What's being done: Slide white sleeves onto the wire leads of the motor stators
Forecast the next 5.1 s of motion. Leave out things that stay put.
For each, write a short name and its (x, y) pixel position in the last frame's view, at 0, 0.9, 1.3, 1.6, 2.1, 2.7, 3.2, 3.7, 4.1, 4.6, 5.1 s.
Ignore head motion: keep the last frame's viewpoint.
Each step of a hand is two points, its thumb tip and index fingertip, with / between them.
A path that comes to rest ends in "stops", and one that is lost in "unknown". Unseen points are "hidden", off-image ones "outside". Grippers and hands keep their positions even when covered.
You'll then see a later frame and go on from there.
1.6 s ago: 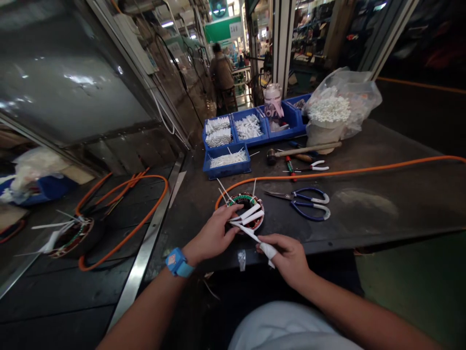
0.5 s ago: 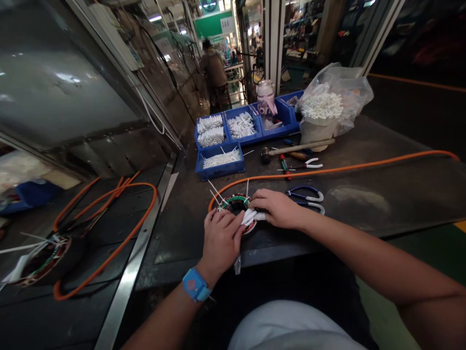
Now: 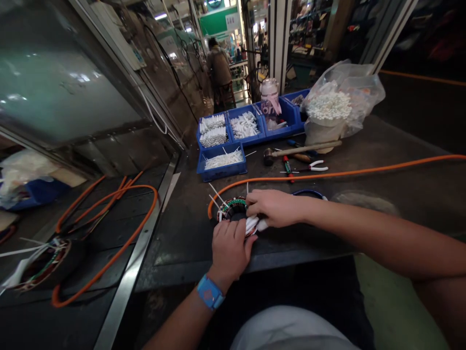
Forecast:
thin white plastic tie: hidden hidden hidden hidden (272, 251) (260, 242) (257, 232) (253, 223) hidden hidden hidden
left hand: (254, 236)/(247, 224) (251, 232)/(247, 220) (251, 233)/(247, 220) (251, 235)/(248, 218) (247, 233)/(248, 216) (247, 233)/(243, 210) (247, 234)/(255, 225) (245, 235)/(252, 222) (248, 234)/(248, 227) (255, 236)/(246, 234) (255, 231)/(249, 217)
right hand: (255, 223)/(253, 221) (336, 124)/(333, 118) (341, 121)/(335, 118) (342, 114)/(342, 105) (312, 297)/(300, 297) (274, 255)/(267, 255) (260, 247)/(266, 234) (254, 237)/(260, 235) (245, 212)/(249, 213) (240, 215)/(247, 218) (313, 145)/(309, 137)

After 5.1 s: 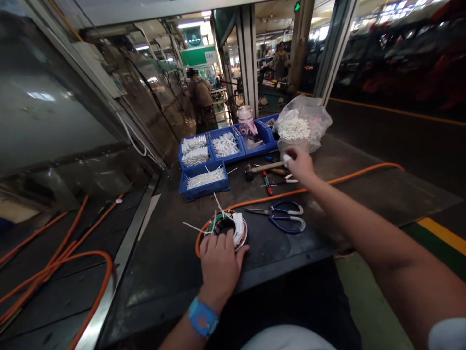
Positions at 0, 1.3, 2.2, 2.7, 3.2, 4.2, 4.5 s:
thin white plastic tie: hidden (258, 270) (241, 255) (239, 246) hidden hidden (226, 233)
left hand: (239, 246)/(232, 233) (232, 248)/(234, 230) (230, 249)/(241, 241) (231, 250)/(242, 240) (232, 249)/(238, 241) (241, 248)/(236, 247) (235, 252)/(235, 249)
right hand: (284, 161)/(281, 154) (300, 319)/(288, 320) (246, 263)/(245, 252) (242, 254)/(244, 250) (234, 254)/(244, 253) (229, 236)/(233, 235) (265, 167)/(261, 162)

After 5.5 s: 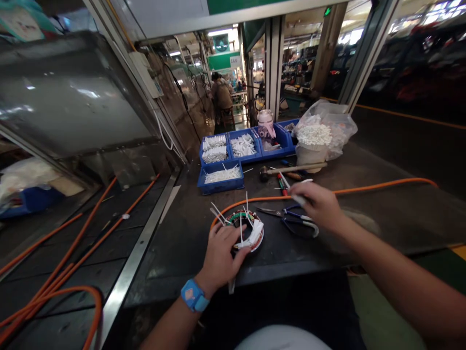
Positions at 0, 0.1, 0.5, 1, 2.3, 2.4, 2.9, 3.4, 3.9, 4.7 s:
blue-handled long-nose pliers: (290, 218) (290, 218) (290, 218) (290, 218) (290, 218) (290, 218) (290, 218) (290, 218) (306, 226) (297, 235)
thin white plastic tie: (241, 228) (241, 232) (244, 247) (242, 230) (246, 251) (247, 254) (249, 258) (240, 232) (241, 233) hidden
thin white plastic tie: (286, 183) (274, 219) (272, 269) (259, 254) hidden hidden hidden (247, 234) (248, 235) hidden
left hand: (247, 248)/(248, 235) (247, 247)/(249, 235) (248, 247)/(248, 243) (248, 246)/(248, 227) (250, 247)/(251, 244) (251, 247)/(252, 246) (249, 246)/(249, 250) (243, 260)/(245, 248) (244, 260)/(240, 254) (244, 225)/(244, 209)
right hand: (299, 199)/(293, 196) (304, 242)/(296, 242) (315, 316)/(303, 317) (280, 279)/(270, 281) (249, 240)/(257, 239) (247, 232)/(254, 231) (245, 236)/(249, 234) (279, 222)/(272, 218) (309, 236)/(295, 215) (298, 232)/(285, 224)

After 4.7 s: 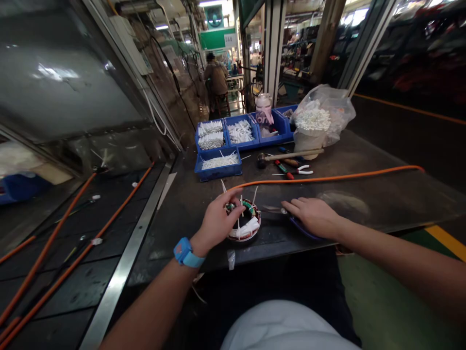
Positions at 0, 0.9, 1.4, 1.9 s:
blue-handled long-nose pliers: (293, 216) (253, 203) (249, 206) (274, 220)
left hand: (243, 206)/(243, 192) (226, 195)/(228, 196) (222, 204)/(227, 202) (230, 224)/(237, 215)
right hand: (294, 213)/(282, 207) (258, 199)/(254, 198) (255, 202)/(250, 200) (283, 213)/(272, 211)

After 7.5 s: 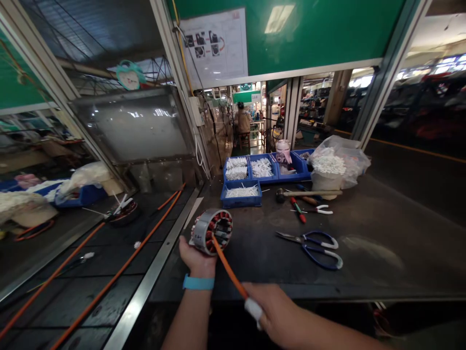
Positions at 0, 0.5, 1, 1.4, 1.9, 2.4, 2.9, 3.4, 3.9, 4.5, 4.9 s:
motor stator with orange cable: (213, 231) (209, 227) (206, 201) stops
left hand: (184, 233)/(202, 221) (206, 221)/(204, 231) (202, 197)/(196, 194) (201, 211)/(196, 207) (199, 212)/(195, 208) stops
right hand: (251, 312)/(233, 301) (263, 325)/(244, 288) (229, 253)/(224, 246) (231, 254)/(221, 243) (234, 253)/(222, 244) stops

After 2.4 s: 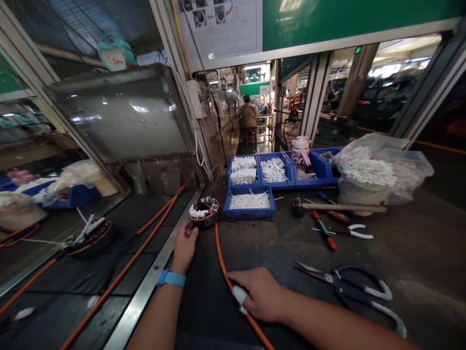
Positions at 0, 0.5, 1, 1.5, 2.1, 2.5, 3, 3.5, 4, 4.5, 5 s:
red and green marker pen: (323, 230) (323, 230) (323, 230) (323, 230) (323, 230) (323, 230) (323, 230) (323, 230) (272, 238) (231, 200) (213, 196)
red marker cap: (331, 243) (331, 243) (331, 243) (331, 243) (331, 243) (331, 243) (331, 243) (331, 243) (247, 240) (210, 247) (205, 231)
left hand: (197, 227)/(193, 221) (198, 227)/(193, 220) (197, 227)/(193, 220) (197, 227)/(193, 220) (197, 230)/(192, 222) (197, 231)/(193, 222) (199, 231)/(193, 217) (222, 242)/(229, 237) (236, 256)/(235, 232) (204, 237)/(213, 250) (206, 228)/(214, 234)
right hand: (241, 297)/(226, 282) (240, 296)/(226, 283) (240, 296)/(226, 283) (239, 295)/(225, 284) (243, 298)/(225, 280) (243, 297)/(225, 281) (288, 252)/(275, 242) (345, 221)/(336, 216) (265, 243)/(265, 236) (221, 192)/(223, 200) (206, 198)/(208, 196)

